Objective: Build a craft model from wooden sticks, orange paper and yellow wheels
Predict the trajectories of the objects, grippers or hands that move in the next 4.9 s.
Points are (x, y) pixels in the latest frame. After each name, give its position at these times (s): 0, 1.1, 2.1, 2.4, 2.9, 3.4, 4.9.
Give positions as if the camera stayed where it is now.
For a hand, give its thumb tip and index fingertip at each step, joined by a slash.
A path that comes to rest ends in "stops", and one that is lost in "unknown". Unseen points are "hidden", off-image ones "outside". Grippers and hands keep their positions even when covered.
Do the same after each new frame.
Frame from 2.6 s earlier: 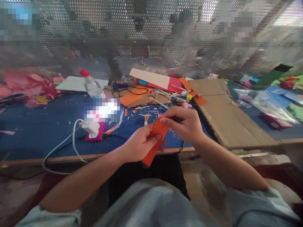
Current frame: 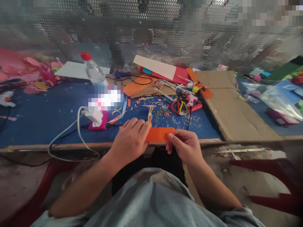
long orange paper strip: (148, 134) (139, 140) (131, 145) (129, 147) (132, 148) (130, 147) (139, 141)
scissors with red and yellow handles: (176, 105) (176, 105) (176, 105) (176, 105) (174, 105) hidden (181, 133)
left hand: (140, 135)/(149, 129) (144, 133)/(156, 135) unknown
right hand: (167, 135)/(166, 140) (163, 138)/(164, 145) (170, 123)/(168, 127) (179, 107)/(179, 106) (177, 106)/(180, 100) unknown

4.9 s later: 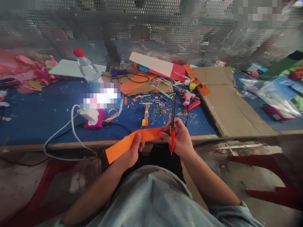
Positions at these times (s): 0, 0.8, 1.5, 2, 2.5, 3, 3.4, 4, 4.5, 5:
long orange paper strip: (135, 139) (134, 140) (138, 141) (134, 137) (136, 135) (143, 134) (145, 133) (142, 140) (142, 142) (139, 139)
scissors with red and yellow handles: (172, 129) (176, 154) (184, 149) (177, 133) (174, 133) (177, 131) (178, 132) (178, 133) (177, 134) (173, 136)
left hand: (140, 133)/(142, 149) (148, 148)/(142, 134) (158, 137)/(158, 133) (151, 131)/(153, 128) (142, 133)/(149, 138) (139, 132)/(142, 137) (142, 140)/(146, 144) (151, 147)/(145, 132) (151, 152)/(146, 136) (149, 148)/(142, 132)
right hand: (156, 135)/(168, 126) (159, 144)/(171, 130) (161, 145)/(173, 133) (158, 142)/(169, 132) (161, 138)/(172, 132) (165, 134)/(177, 130) (168, 133)/(179, 131) (165, 138)/(178, 134) (165, 139)/(178, 133) (164, 140)/(172, 136)

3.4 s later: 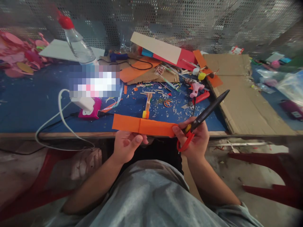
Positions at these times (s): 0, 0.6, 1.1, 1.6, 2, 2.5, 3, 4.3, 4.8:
long orange paper strip: (144, 126) (141, 133) (141, 136) (137, 133) (137, 134) (131, 140) (144, 126) (152, 156) (158, 173)
scissors with red and yellow handles: (195, 125) (193, 127) (193, 127) (186, 131) (181, 133) (178, 135) (191, 128) (172, 148) (179, 140)
left hand: (141, 134)/(145, 138) (151, 142)/(145, 124) (151, 148)/(145, 130) (148, 143)/(141, 125) (153, 145)/(149, 127) (145, 133)/(158, 130) (119, 123)/(125, 118) (153, 159)/(155, 157) (158, 170)/(161, 170)
right hand: (172, 126)/(185, 125) (167, 133)/(183, 128) (168, 133)/(183, 128) (166, 135)/(176, 130) (161, 137)/(172, 132) (158, 138)/(168, 135) (169, 130)/(182, 128) (159, 151)/(166, 143) (166, 143)/(171, 139)

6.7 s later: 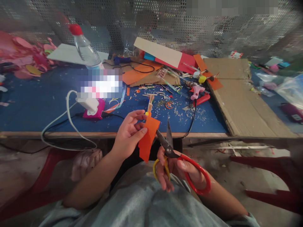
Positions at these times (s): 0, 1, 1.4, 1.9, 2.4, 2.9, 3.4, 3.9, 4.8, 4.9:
long orange paper strip: (148, 137) (148, 143) (148, 143) (147, 143) (146, 143) (144, 146) (145, 145) (152, 140) (149, 161) (149, 161)
scissors with red and yellow handles: (172, 156) (172, 158) (173, 159) (175, 159) (173, 160) (189, 142) (180, 109) stops
left hand: (148, 129)/(144, 114) (160, 145)/(153, 149) (158, 145)/(154, 154) (155, 146)/(152, 159) (153, 147)/(152, 160) (152, 147)/(152, 160) (152, 134)/(156, 138) (158, 142)/(157, 149) (164, 146)/(162, 148) (164, 146)/(162, 148)
right hand: (178, 159)/(163, 165) (175, 165)/(161, 168) (178, 165)/(163, 171) (180, 162)/(168, 174) (177, 161)/(167, 177) (188, 149)/(176, 146) (183, 115)/(182, 110) (158, 140)/(157, 138) (166, 131)/(160, 134) (168, 130)/(164, 133)

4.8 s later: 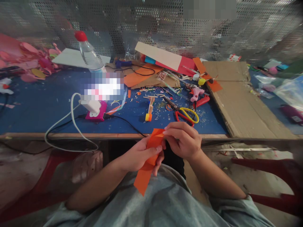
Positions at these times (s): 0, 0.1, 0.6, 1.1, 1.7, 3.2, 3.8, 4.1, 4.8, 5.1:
long orange paper strip: (150, 161) (150, 161) (145, 153) (143, 90) (163, 66) (165, 91) (165, 85) (163, 85) (167, 87) (165, 97)
wooden stick model with yellow wheel: (150, 108) (150, 108) (150, 108) (150, 108) (150, 108) (147, 101) (150, 99) (149, 101) (152, 103) (152, 103)
short orange paper piece: hidden hidden (180, 82) (169, 85) hidden (174, 82) stops
left hand: (165, 146)/(162, 149) (165, 147)/(163, 149) (153, 132)/(159, 145) (151, 67)/(154, 86) (156, 66)/(158, 73) (152, 96)/(153, 97) (151, 93)/(151, 94) (151, 93)/(151, 94) (154, 96)/(155, 98) (153, 97)/(154, 95)
right hand: (166, 132)/(161, 134) (168, 130)/(164, 133) (189, 75)/(191, 76) (170, 70)/(169, 69) (160, 81)/(165, 81) (163, 90)/(168, 92) (162, 88)/(166, 92) (161, 90)/(165, 93) (160, 91)/(164, 93) (160, 97)/(162, 97)

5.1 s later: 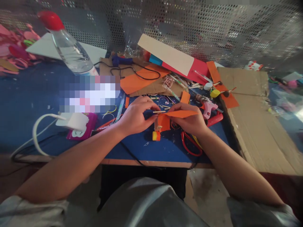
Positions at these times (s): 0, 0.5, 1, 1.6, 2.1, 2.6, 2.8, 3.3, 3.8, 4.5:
long orange paper strip: (172, 116) (176, 107) (166, 108) (171, 106) (161, 114) (167, 120) (168, 115) (168, 113) (165, 116) (164, 109)
wooden stick model with yellow wheel: (157, 127) (156, 129) (156, 132) (163, 130) (163, 130) (164, 130) (164, 131) (164, 128) (169, 130) (167, 124)
left hand: (157, 114)/(159, 111) (154, 120)/(163, 108) (155, 125)/(161, 118) (156, 124)/(160, 117) (155, 122)/(158, 118) (156, 123)/(161, 116) (157, 123)/(161, 116) (161, 119)/(164, 107) (162, 126)/(165, 110) (159, 123)/(161, 108)
right hand: (166, 115)/(169, 114) (176, 106)/(182, 102) (175, 110)/(176, 109) (181, 117)/(180, 112) (168, 121)/(166, 120) (164, 122)/(163, 122) (163, 126)/(162, 123) (164, 126)/(165, 121) (164, 126)/(163, 123) (171, 124)/(159, 118)

